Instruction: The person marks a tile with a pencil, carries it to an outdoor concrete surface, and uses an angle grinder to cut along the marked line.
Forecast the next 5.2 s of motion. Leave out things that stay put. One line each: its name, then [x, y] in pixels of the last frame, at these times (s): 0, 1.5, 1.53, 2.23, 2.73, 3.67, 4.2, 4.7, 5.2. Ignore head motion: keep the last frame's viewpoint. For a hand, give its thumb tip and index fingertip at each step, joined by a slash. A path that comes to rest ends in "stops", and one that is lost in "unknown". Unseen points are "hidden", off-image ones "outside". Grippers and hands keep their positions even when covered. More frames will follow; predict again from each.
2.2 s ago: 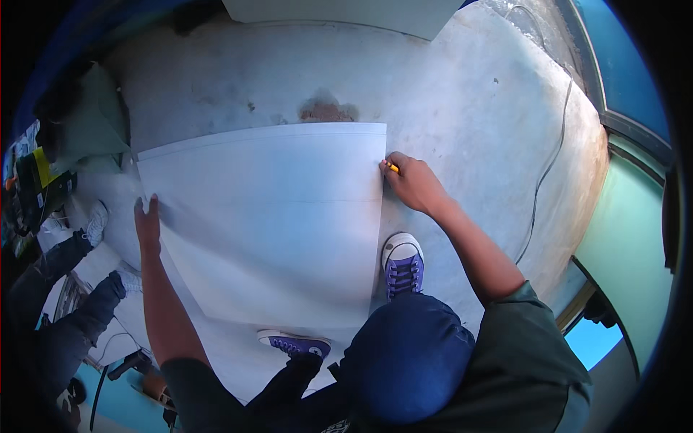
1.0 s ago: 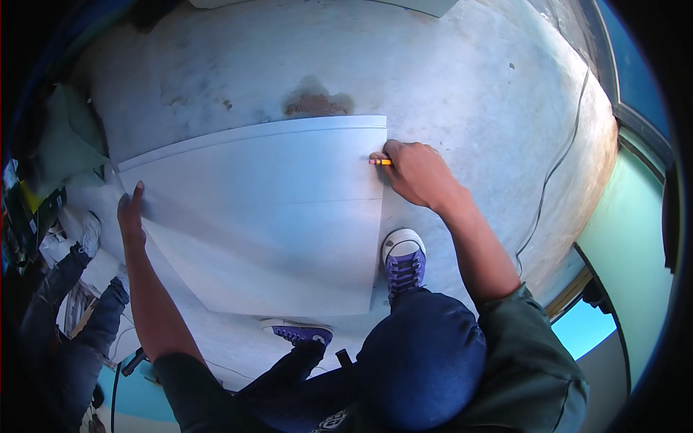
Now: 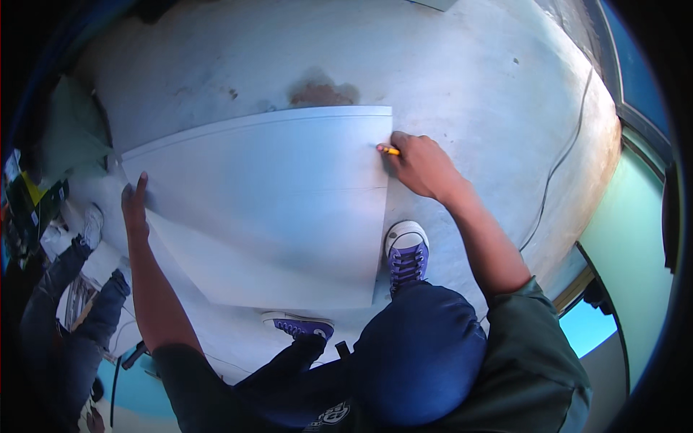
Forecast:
large white square tile: [271, 204] [284, 254] [283, 254] [269, 247] [262, 255] [259, 234] [262, 213] [275, 196] [279, 192]
yellow pencil: [392, 150] [370, 317] [369, 321] [370, 291] [361, 300] [171, 283] [400, 168] [400, 141] [402, 131]
left hand: [144, 175]/[130, 185] [216, 287]/[205, 286] [214, 287]/[202, 286] [203, 300]/[197, 297] [200, 302]/[195, 297] [197, 305]/[193, 304] [144, 197]/[131, 194] [147, 162]/[131, 172] [149, 159]/[135, 170]
right hand: [387, 153]/[397, 155] [370, 292]/[369, 291] [368, 294]/[365, 293] [358, 296]/[365, 294] [354, 305]/[361, 303] [204, 304]/[231, 282] [386, 169]/[392, 170] [393, 135]/[402, 145] [396, 125]/[405, 134]

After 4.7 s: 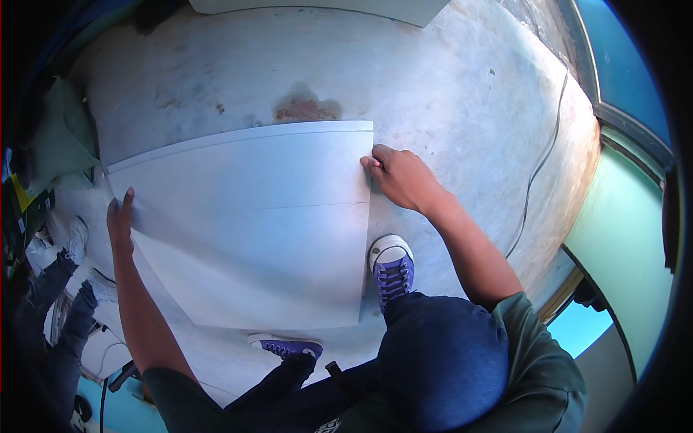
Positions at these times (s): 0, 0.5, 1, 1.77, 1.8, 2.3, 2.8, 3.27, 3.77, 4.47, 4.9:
large white square tile: [258, 223] [261, 219] [264, 214] [269, 211] [270, 211] [267, 210] [265, 206] [261, 211] [261, 214] [254, 232] [250, 255]
yellow pencil: [378, 163] [379, 153] [379, 146] [383, 143] [383, 142] [387, 141] [382, 141] [381, 141] [381, 143] [392, 267] [381, 270]
right hand: [370, 159]/[379, 167] [373, 148]/[382, 156] [374, 140]/[382, 147] [375, 136]/[384, 146] [376, 136]/[384, 147] [377, 132]/[385, 147] [370, 134]/[379, 149] [367, 134]/[377, 148] [374, 139]/[381, 149] [371, 251]/[360, 249] [359, 255]/[354, 254]

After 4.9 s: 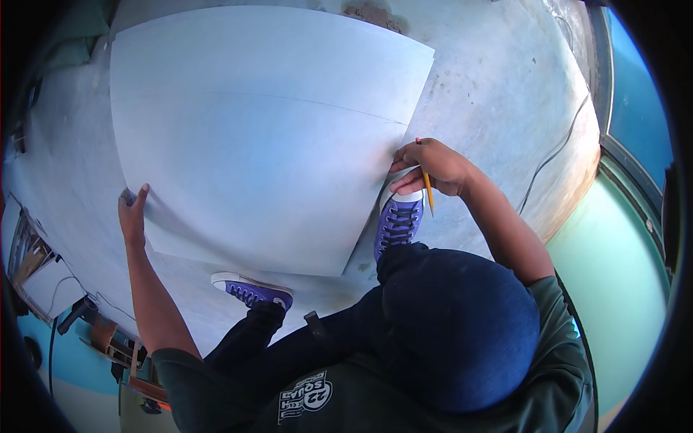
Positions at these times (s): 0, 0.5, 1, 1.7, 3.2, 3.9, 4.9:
large white square tile: [263, 139] [264, 140] [267, 126] [251, 138] [253, 137] [250, 134] [257, 124]
yellow pencil: [427, 182] [424, 185] [420, 206] [225, 274] [326, 291] [331, 279] outside
left hand: [145, 185]/[128, 190] [144, 189]/[128, 195] [140, 195]/[126, 196] [138, 267]/[135, 261] [142, 266]/[139, 263] [143, 268]/[139, 264] [151, 267]/[157, 266]
right hand: [408, 157]/[395, 161] [403, 156]/[396, 170] [394, 181]/[384, 186] [194, 259]/[200, 246] [324, 270]/[323, 270] [324, 258]/[330, 255] [226, 2]/[276, 3]

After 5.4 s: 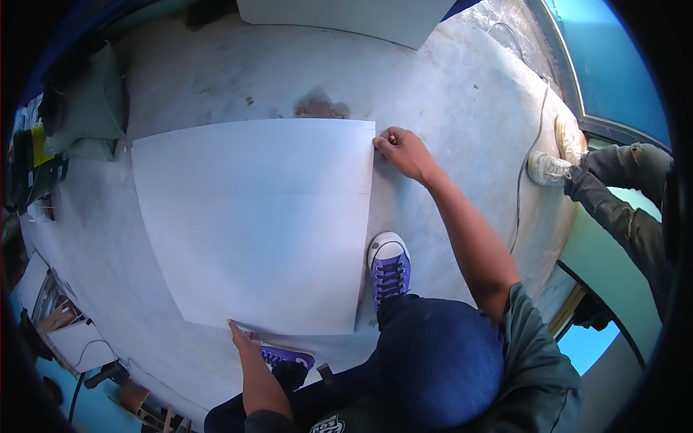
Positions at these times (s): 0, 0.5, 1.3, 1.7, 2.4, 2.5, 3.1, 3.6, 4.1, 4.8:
yellow pencil: [392, 139] [390, 127] [405, 102] [171, 118] [112, 155] [112, 154] [114, 148] [117, 148] [160, 135] [342, 115]
left hand: [227, 319]/[237, 319] [227, 309]/[242, 315] [217, 293]/[204, 315] [238, 259]/[186, 237] [226, 257]/[180, 234] [226, 257]/[181, 233] [227, 251]/[182, 229] [230, 251]/[183, 230] [239, 251]/[190, 228] [260, 241]/[205, 223]
right hand: [377, 141]/[384, 149] [376, 127]/[384, 137] [390, 77]/[383, 96] [162, 108]/[176, 112] [112, 156]/[114, 153] [112, 154]/[114, 152] [117, 147]/[116, 146] [117, 149]/[117, 148] [162, 133]/[162, 136] [357, 116]/[343, 114]

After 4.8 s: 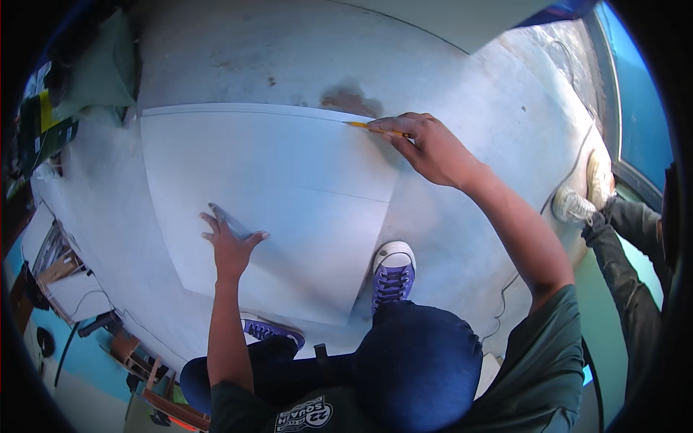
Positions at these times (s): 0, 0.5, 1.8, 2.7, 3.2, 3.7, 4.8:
yellow pencil: [376, 129] [464, 148] [422, 139] [177, 119] [113, 129] [280, 138] [397, 232]
left hand: [266, 235]/[211, 208] [270, 234]/[216, 204] [268, 234]/[213, 207] [240, 239]/[191, 210] [228, 246]/[184, 215] [243, 238]/[193, 210] [259, 314]/[277, 312]
right hand: [393, 135]/[377, 127] [478, 160]/[464, 148] [442, 151]/[426, 142] [185, 119]/[181, 119] [113, 131]/[114, 127] [257, 84]/[277, 118] [388, 233]/[391, 226]

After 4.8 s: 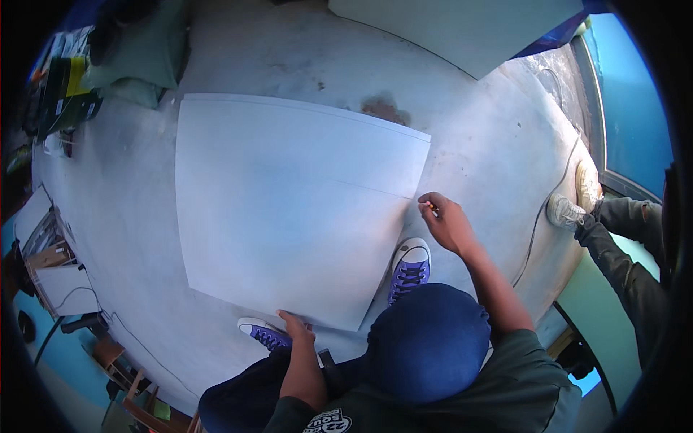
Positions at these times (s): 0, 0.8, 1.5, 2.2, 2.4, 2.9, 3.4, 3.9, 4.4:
large white square tile: [292, 206] [303, 203] [267, 273] [267, 350] [259, 353] hidden hidden hidden hidden
yellow pencil: [430, 206] [386, 270] [428, 404] hidden hidden hidden hidden hidden hidden
left hand: [277, 312]/[293, 314] [272, 317]/[289, 319] [252, 426]/[268, 410] unknown
right hand: [424, 205]/[423, 203] [380, 266]/[386, 260] [403, 415]/[428, 389] unknown

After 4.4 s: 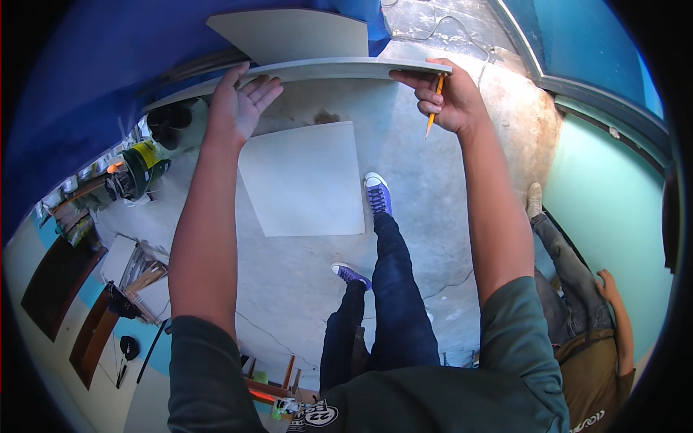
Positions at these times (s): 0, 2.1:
large white square tile: [312, 68] [299, 97]
left hand: [248, 67]/[249, 71] [276, 342]/[275, 338]
right hand: [430, 61]/[408, 67] [535, 344]/[537, 332]

